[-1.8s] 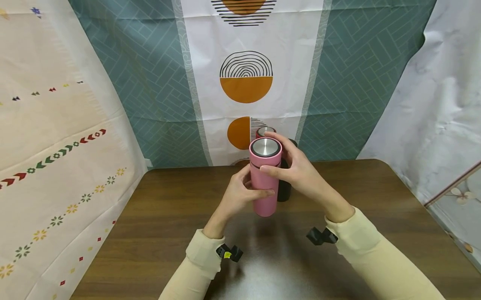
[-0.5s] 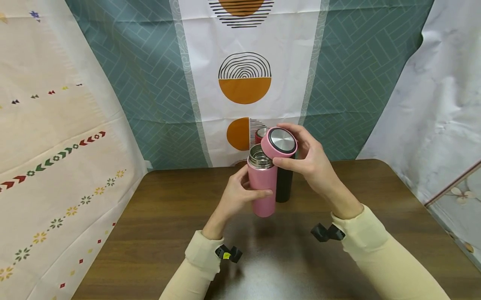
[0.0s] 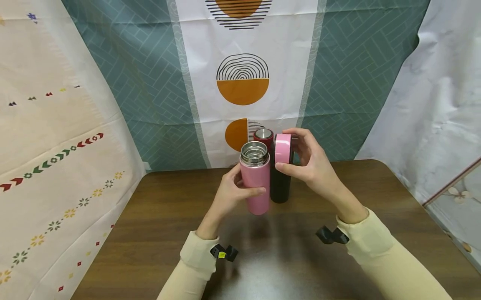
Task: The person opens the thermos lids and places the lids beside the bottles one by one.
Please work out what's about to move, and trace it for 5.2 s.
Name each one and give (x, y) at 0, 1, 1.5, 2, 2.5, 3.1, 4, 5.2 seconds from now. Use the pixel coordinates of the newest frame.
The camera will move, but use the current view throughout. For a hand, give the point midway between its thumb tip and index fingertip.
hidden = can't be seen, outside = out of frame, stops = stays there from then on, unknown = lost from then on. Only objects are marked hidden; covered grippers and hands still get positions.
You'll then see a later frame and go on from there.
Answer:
pink thermos bottle: (256, 180) (247, 175) (246, 174) (244, 173) (232, 171) (205, 165) (181, 164) (181, 168)
pink thermos lid: (283, 149) (279, 160) (277, 161) (272, 163) (267, 166) (245, 171) (221, 170) (213, 183)
left hand: (258, 176) (248, 170) (246, 170) (243, 170) (229, 167) (195, 160) (171, 160) (173, 164)
right hand: (278, 148) (280, 160) (278, 161) (273, 164) (265, 167) (240, 172) (216, 171) (208, 183)

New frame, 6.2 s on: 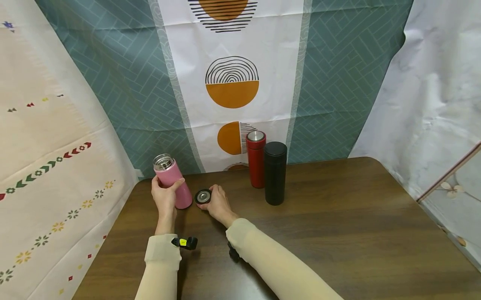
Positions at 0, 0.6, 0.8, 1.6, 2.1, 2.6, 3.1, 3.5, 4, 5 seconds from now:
left hand: (170, 176) (168, 175) (161, 170) (173, 156) (203, 155) (227, 159) (240, 163) (246, 165) (248, 165) (253, 160)
right hand: (201, 198) (198, 188) (199, 185) (222, 177) (252, 171) (273, 167) (284, 166) (289, 164) (292, 162) (284, 164)

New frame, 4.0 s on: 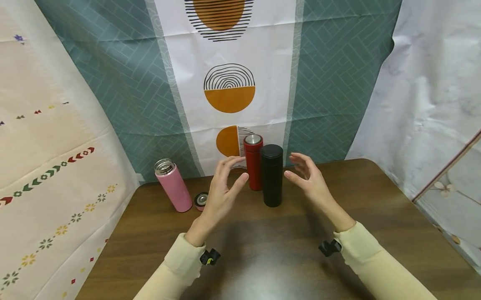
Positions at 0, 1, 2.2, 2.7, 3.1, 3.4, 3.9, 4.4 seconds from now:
black thermos bottle: (272, 179) (272, 179) (272, 179) (272, 178) (272, 178) (272, 179) (267, 180) (261, 179)
black thermos lid: (272, 153) (272, 153) (272, 153) (271, 152) (272, 153) (272, 152) (263, 150) (260, 148)
left hand: (245, 167) (249, 161) (253, 152) (253, 152) (254, 151) (252, 150) (244, 146) (242, 145)
right hand: (288, 164) (281, 166) (271, 175) (268, 175) (268, 175) (268, 174) (262, 175) (256, 176)

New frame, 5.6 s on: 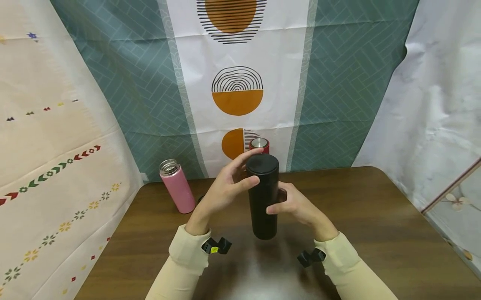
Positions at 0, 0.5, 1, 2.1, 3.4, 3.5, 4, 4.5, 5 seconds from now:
black thermos lid: (262, 167) (266, 171) (265, 167) (270, 172) (271, 167) (272, 167) (271, 165) stops
left hand: (259, 164) (265, 167) (262, 165) (270, 168) (269, 163) (270, 163) (269, 163) (267, 161) (267, 159)

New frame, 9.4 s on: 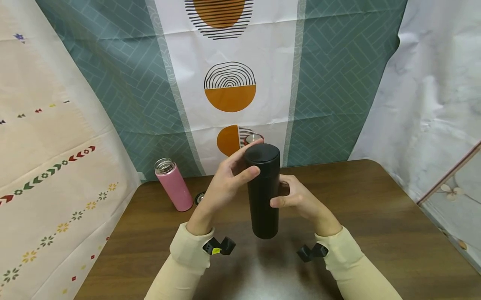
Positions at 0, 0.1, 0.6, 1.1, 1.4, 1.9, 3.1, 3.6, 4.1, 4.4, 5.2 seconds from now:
black thermos bottle: (264, 200) (264, 199) (263, 190) (263, 192) stops

